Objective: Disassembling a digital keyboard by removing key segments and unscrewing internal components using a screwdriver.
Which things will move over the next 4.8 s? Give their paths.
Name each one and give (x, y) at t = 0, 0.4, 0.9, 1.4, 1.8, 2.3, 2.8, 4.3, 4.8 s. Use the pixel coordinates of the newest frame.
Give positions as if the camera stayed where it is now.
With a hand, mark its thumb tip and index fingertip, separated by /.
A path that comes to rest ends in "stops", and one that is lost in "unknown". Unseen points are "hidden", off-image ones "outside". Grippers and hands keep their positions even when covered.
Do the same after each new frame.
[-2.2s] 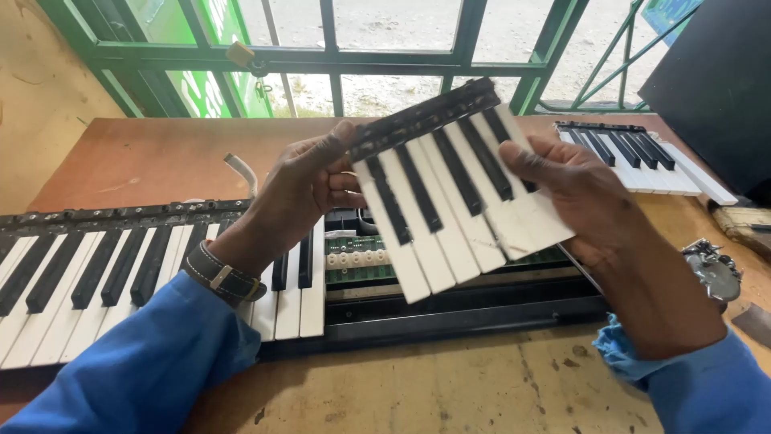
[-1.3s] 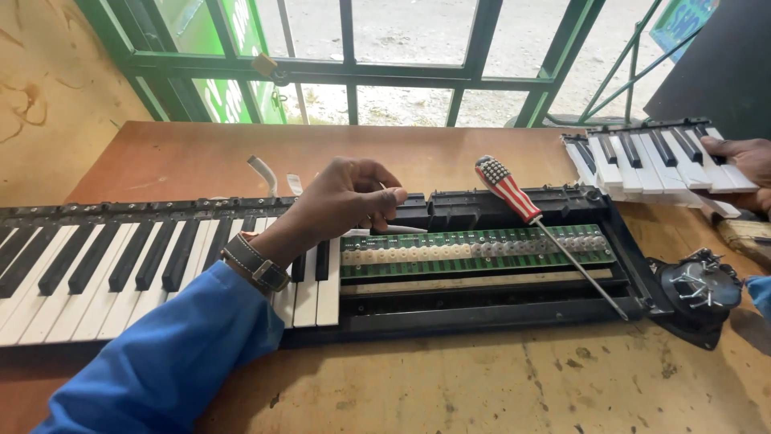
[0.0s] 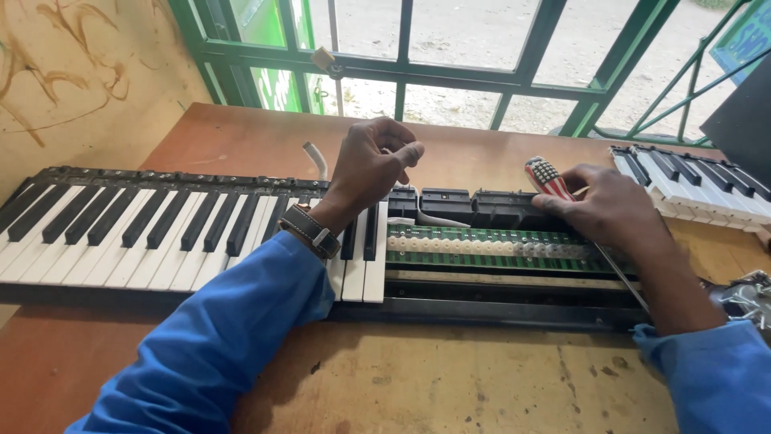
flag-patterned screwdriver: (569, 207) (569, 182) (559, 178) (547, 177) (514, 200) (470, 203) (480, 200) (450, 213) (458, 211)
small black speaker with screws on its magnet: (744, 304) (744, 304) (744, 304) (744, 304) (744, 304) (744, 304) (744, 304) (766, 323) (649, 249)
left hand: (424, 147)/(416, 147) (437, 198)/(423, 194) (462, 177)/(449, 176) (538, 179)/(527, 193) (500, 133)/(501, 174) (464, 126)/(466, 167) (463, 123)/(470, 166) (482, 141)/(477, 195) (488, 133)/(491, 200)
right hand: (535, 199)/(558, 188) (542, 181)/(553, 161) (525, 177)/(536, 145) (510, 177)/(527, 140) (481, 188)/(496, 167) (525, 176)/(523, 167) (500, 202)/(494, 199) (744, 298)/outside unknown

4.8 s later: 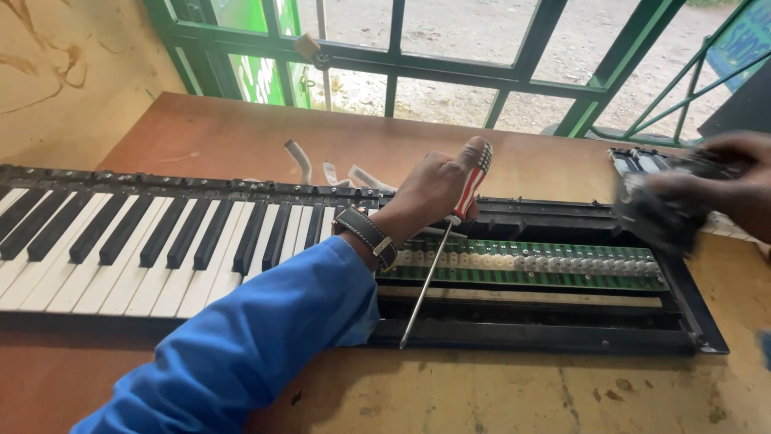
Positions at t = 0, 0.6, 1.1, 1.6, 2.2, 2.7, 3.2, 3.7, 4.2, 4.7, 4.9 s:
flag-patterned screwdriver: (452, 224) (457, 224) (472, 205) (493, 193) (528, 309) (515, 325) (506, 341) (601, 367) (660, 358) (679, 316) (700, 246)
small black speaker with screws on its magnet: (654, 266) (512, 170) (533, 179) stops
opened digital keyboard: (359, 268) (359, 268) (359, 268) (359, 268) (359, 268) (355, 277) (354, 281) (433, 308) (477, 317) (469, 313) (469, 313)
left hand: (485, 139)/(487, 212) (484, 138)/(490, 205) (458, 110)/(481, 164) (467, 119)/(475, 173) (383, 202)/(360, 197) (390, 198)/(370, 202) (402, 214)/(377, 209) (474, 244)/(416, 246) (529, 240)/(459, 246) (466, 201)/(459, 208) (467, 215)/(467, 210)

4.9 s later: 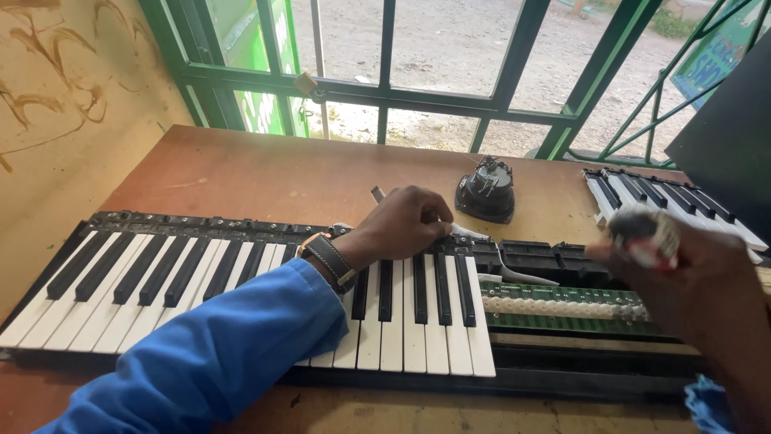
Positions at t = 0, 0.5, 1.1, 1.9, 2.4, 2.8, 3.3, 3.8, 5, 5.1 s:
flag-patterned screwdriver: (651, 247) (520, 105) (524, 128) (517, 133) (522, 137) (511, 146) (534, 120) (523, 126) (520, 139) (515, 139)
left hand: (451, 227)/(452, 223) (471, 240)/(486, 236) (477, 236)/(467, 242) (470, 227)/(463, 232) (469, 229)/(464, 234) (486, 209)/(492, 219) (490, 210)/(494, 217) (488, 210)/(489, 220) (485, 203)/(491, 213) (485, 203)/(487, 214)
right hand: (593, 255)/(619, 262) (472, 79)/(471, 120) (497, 94)/(479, 139) (490, 98)/(472, 141) (559, 87)/(501, 151) (587, 78)/(491, 151) (540, 81)/(531, 69) (585, 78)/(505, 110) (600, 48)/(524, 85) (595, 41)/(541, 49)

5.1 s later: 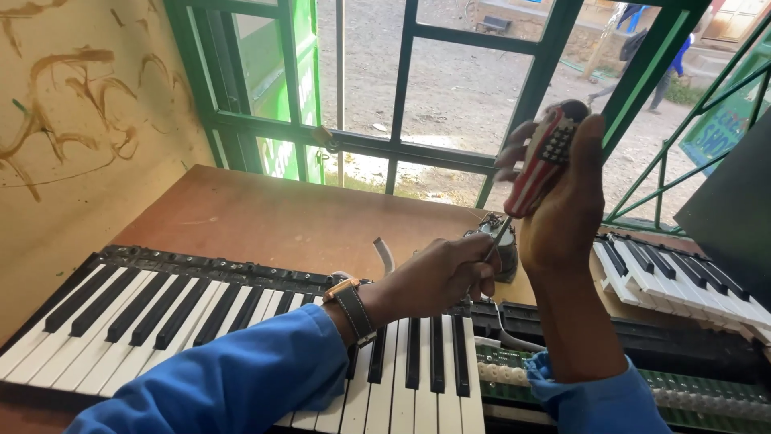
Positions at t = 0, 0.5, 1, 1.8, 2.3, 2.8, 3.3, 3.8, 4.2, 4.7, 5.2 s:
flag-patterned screwdriver: (516, 207) (530, 202) (513, 211) (513, 212) (503, 210) (505, 209) (505, 206) (504, 204) (468, 191) (438, 178) (438, 173)
left hand: (486, 265)/(488, 277) (486, 272)/(494, 280) (490, 274)/(495, 271) (496, 272)/(487, 272) (486, 263)/(491, 263) (497, 274)/(482, 268) (491, 268)/(480, 264) (490, 266)/(490, 263) (484, 253)/(479, 252) (466, 230)/(459, 234) (460, 227)/(453, 233)
right hand: (589, 126)/(540, 127) (597, 114)/(529, 143) (584, 120)/(513, 142) (592, 131)/(500, 171) (575, 143)/(499, 148) (577, 143)/(495, 146) (558, 137)/(503, 139) (474, 169)/(468, 164) (474, 216)/(473, 200) (465, 309)/(466, 306) (467, 291)/(467, 289)

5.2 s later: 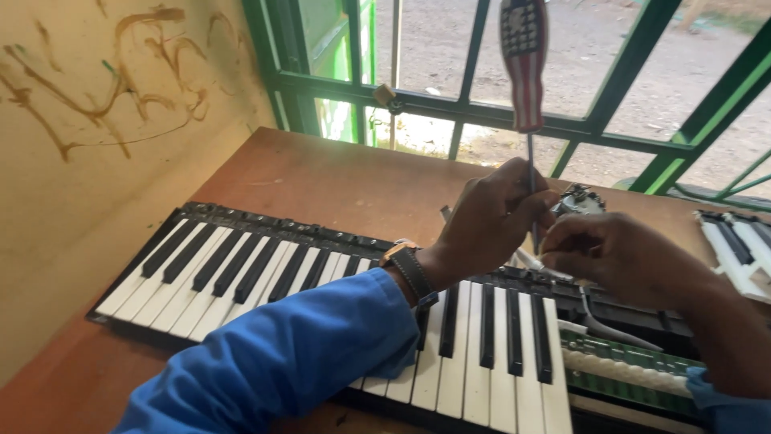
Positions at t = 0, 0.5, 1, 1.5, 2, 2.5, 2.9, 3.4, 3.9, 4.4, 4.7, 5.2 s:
flag-patterned screwdriver: (529, 130) (533, 137) (545, 139) (545, 145) (534, 140) (531, 142) (533, 143) (535, 143) (535, 143) (555, 144) (564, 157) (574, 158)
left hand: (552, 194)/(541, 200) (549, 200)/(539, 205) (553, 205)/(548, 206) (556, 206)/(545, 210) (545, 199)/(535, 205) (536, 196)/(536, 201) (535, 198)/(536, 203) (539, 199)/(539, 203) (538, 203)/(540, 205) (551, 212)/(548, 201) (553, 219)/(563, 178) (558, 222)/(564, 174)
right hand: (546, 268)/(545, 265) (593, 207)/(592, 204) (585, 212)/(584, 213) (586, 213)/(581, 214) (583, 211)/(588, 214) (585, 216)/(589, 211) (585, 217)/(589, 212) (584, 216)/(589, 212) (594, 192)/(602, 188) (560, 68)/(540, 87) (668, 41)/(544, 92) (698, 42)/(553, 98)

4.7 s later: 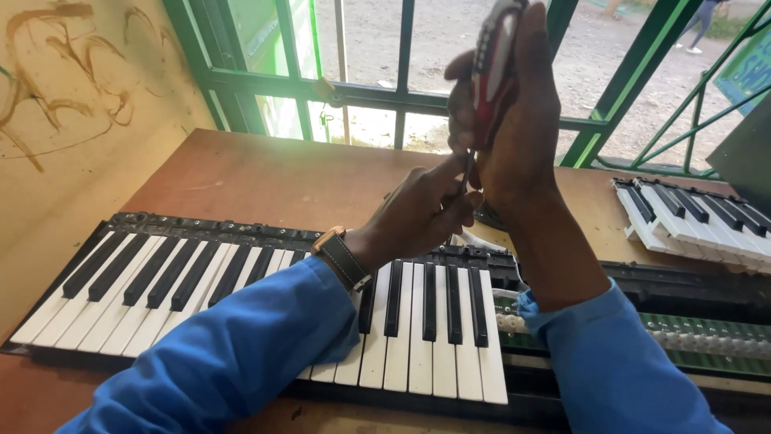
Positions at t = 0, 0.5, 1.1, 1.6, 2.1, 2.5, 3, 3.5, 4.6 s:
left hand: (480, 197)/(485, 159) (485, 200)/(486, 154) (484, 200)/(477, 182) (482, 195)/(472, 199) (482, 202)/(474, 208) (479, 194)/(473, 207) (473, 184)/(481, 188) (485, 191)/(472, 191) (478, 192)/(473, 199)
right hand: (538, 26)/(449, 77) (559, 27)/(455, 83) (560, 31)/(455, 85) outside/(461, 27) outside/(479, 42) outside/(475, 34) outside/(487, 36) (524, 5)/(477, 20) (536, 14)/(473, 92)

